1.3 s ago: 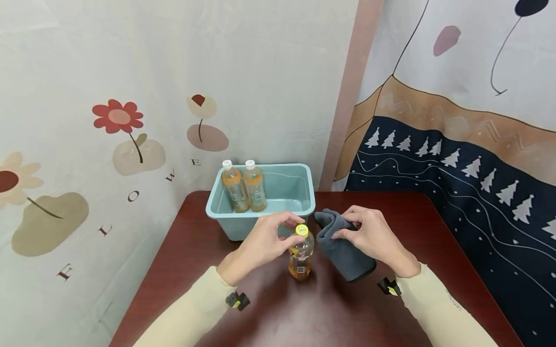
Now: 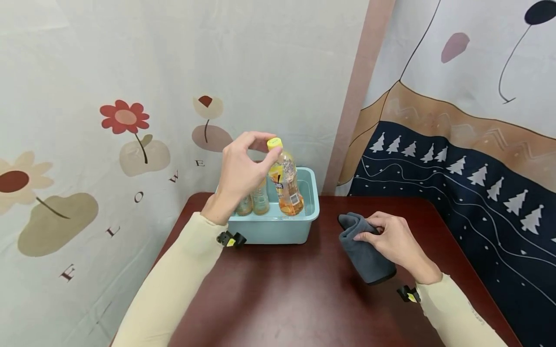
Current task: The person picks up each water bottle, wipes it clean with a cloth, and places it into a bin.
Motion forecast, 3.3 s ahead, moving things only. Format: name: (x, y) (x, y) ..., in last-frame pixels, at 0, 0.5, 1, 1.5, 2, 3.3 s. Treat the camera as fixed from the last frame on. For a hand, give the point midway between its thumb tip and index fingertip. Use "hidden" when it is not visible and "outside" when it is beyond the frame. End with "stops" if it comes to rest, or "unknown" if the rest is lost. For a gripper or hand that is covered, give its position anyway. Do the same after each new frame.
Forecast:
yellow-capped plastic bottle: (285, 179) (280, 175) (277, 188) stops
dark gray cloth: (365, 250) (369, 249) (371, 252) (371, 254) (373, 255) (384, 248)
left hand: (270, 143) (269, 147) (269, 166) (269, 169) (271, 170) (256, 229)
right hand: (351, 234) (353, 233) (354, 235) (354, 238) (357, 238) (371, 234)

